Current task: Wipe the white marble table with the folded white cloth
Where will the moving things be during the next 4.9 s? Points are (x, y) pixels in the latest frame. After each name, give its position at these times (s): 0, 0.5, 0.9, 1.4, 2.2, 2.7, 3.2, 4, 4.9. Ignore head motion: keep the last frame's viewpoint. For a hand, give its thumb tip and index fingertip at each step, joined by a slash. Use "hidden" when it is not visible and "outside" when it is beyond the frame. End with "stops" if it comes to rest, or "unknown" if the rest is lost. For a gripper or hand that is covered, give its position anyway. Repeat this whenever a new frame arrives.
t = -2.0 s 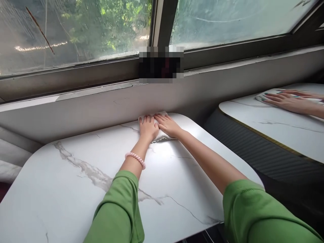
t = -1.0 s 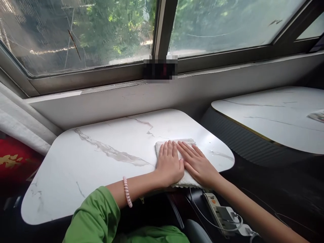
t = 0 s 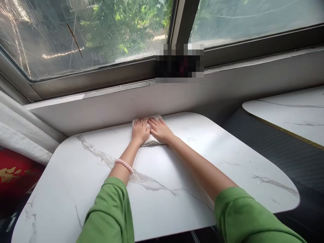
folded white cloth: (149, 131) (162, 181) (160, 199) (125, 142) (127, 157) (126, 212) (99, 147) (96, 159) (77, 189)
left hand: (148, 126)/(146, 119) (164, 172)/(159, 155) (164, 188)/(157, 167) (123, 136)/(124, 131) (125, 149)/(125, 140) (123, 201)/(122, 180) (96, 141)/(100, 136) (93, 151)/(97, 143) (72, 180)/(78, 166)
right hand: (150, 128)/(147, 120) (165, 176)/(159, 156) (163, 193)/(157, 172) (126, 141)/(124, 131) (127, 153)/(125, 141) (127, 206)/(123, 182) (97, 145)/(99, 135) (93, 156)/(96, 144) (68, 190)/(75, 169)

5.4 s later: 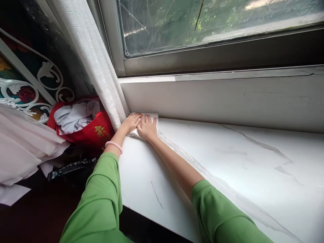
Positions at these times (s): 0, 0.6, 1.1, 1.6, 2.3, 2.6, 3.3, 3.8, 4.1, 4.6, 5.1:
folded white cloth: (142, 126) (135, 142) (129, 181) (130, 186) (142, 126) (143, 127) (171, 198) (182, 179) (180, 136) (183, 131) (225, 207)
left hand: (139, 120)/(142, 116) (134, 134)/(137, 127) (123, 175)/(128, 161) (124, 176)/(129, 161) (139, 121)/(141, 116) (141, 121)/(142, 116) (169, 188)/(170, 167) (180, 169)/(180, 153) (180, 130)/(178, 123) (182, 126)/(181, 119) (228, 198)/(216, 173)
right hand: (140, 123)/(142, 116) (134, 139)/(137, 128) (124, 184)/(128, 163) (125, 188)/(128, 164) (140, 124)/(142, 116) (142, 124)/(143, 117) (170, 197)/(165, 171) (181, 177)/(177, 156) (181, 135)/(179, 124) (184, 130)/(182, 120) (231, 208)/(224, 178)

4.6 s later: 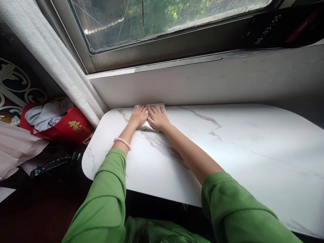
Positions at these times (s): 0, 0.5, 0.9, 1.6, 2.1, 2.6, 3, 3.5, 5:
folded white cloth: (149, 117) (168, 166) (184, 171) (178, 115) (190, 136) (220, 183) (215, 145) (209, 114) (257, 141)
left hand: (147, 113)/(147, 107) (169, 159)/(165, 144) (182, 164)/(180, 147) (177, 109)/(177, 103) (191, 131)/(187, 121) (228, 183)/(217, 159) (217, 139)/(213, 126) (209, 108)/(207, 102) (264, 135)/(254, 120)
right hand: (148, 116)/(147, 108) (171, 166)/(166, 146) (183, 167)/(180, 146) (180, 110)/(177, 103) (192, 133)/(188, 121) (227, 184)/(227, 161) (218, 140)/(212, 125) (212, 109)/(207, 100) (264, 134)/(251, 119)

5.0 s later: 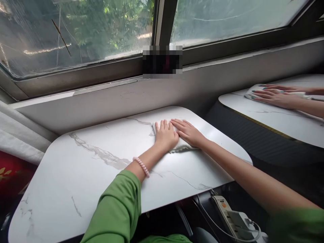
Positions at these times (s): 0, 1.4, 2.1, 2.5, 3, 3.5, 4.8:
folded white cloth: (175, 136) (230, 164) (207, 138) (182, 116) (179, 114) (207, 146) (165, 118)
left hand: (176, 131)/(170, 122) (236, 163)/(221, 145) (209, 135)/(202, 124) (182, 113)/(179, 107) (181, 111)/(177, 105) (212, 144)/(202, 130) (164, 116)/(162, 110)
right hand: (176, 131)/(169, 122) (236, 163)/(224, 145) (210, 134)/(200, 123) (184, 113)/(177, 107) (183, 111)/(177, 105) (213, 143)/(202, 131) (167, 115)/(162, 109)

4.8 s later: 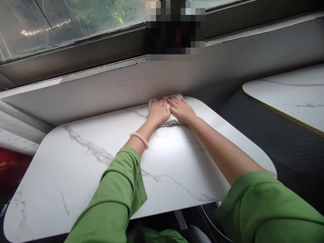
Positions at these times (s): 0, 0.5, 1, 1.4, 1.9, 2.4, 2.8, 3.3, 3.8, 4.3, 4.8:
folded white cloth: (168, 111) (176, 161) (164, 170) (141, 127) (137, 120) (132, 172) (126, 186) (107, 127) (106, 131) (90, 193) (85, 175)
left hand: (167, 109)/(165, 101) (181, 159)/(175, 141) (169, 165)/(164, 148) (139, 122)/(140, 116) (133, 115)/(135, 110) (130, 167)/(131, 151) (123, 181)/(123, 162) (102, 123)/(105, 117) (102, 128)/(103, 122) (87, 187)/(89, 169) (80, 169)/(83, 155)
right hand: (170, 107)/(165, 100) (182, 158)/(176, 138) (169, 167)/(162, 146) (140, 125)/(140, 115) (137, 118)/(136, 109) (132, 169)/(131, 151) (125, 184)/(121, 162) (105, 124)/(105, 116) (105, 129)/(104, 120) (88, 191)/(86, 171) (81, 173)/(80, 157)

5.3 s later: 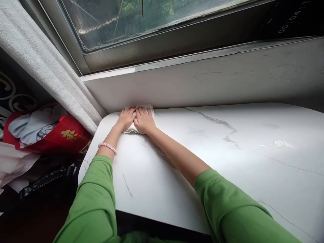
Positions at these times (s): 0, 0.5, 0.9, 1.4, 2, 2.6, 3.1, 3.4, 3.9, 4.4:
folded white cloth: (137, 119) (133, 131) (125, 179) (114, 165) (117, 123) (107, 146) (100, 181) (103, 154) (117, 124) (116, 128)
left hand: (134, 114)/(137, 110) (132, 127)/(135, 121) (124, 172)/(127, 154) (111, 160)/(114, 146) (114, 119)/(118, 112) (107, 140)/(112, 130) (94, 174)/(101, 159) (99, 148)/(104, 138) (114, 120)/(117, 113) (115, 124)/(118, 117)
right hand: (136, 117)/(137, 109) (133, 130)/(135, 120) (125, 179)/(123, 156) (112, 160)/(112, 144) (116, 120)/(118, 111) (108, 142)/(112, 129) (94, 181)/(100, 160) (100, 152)/(105, 139) (114, 122)/(118, 114) (116, 127)/(118, 118)

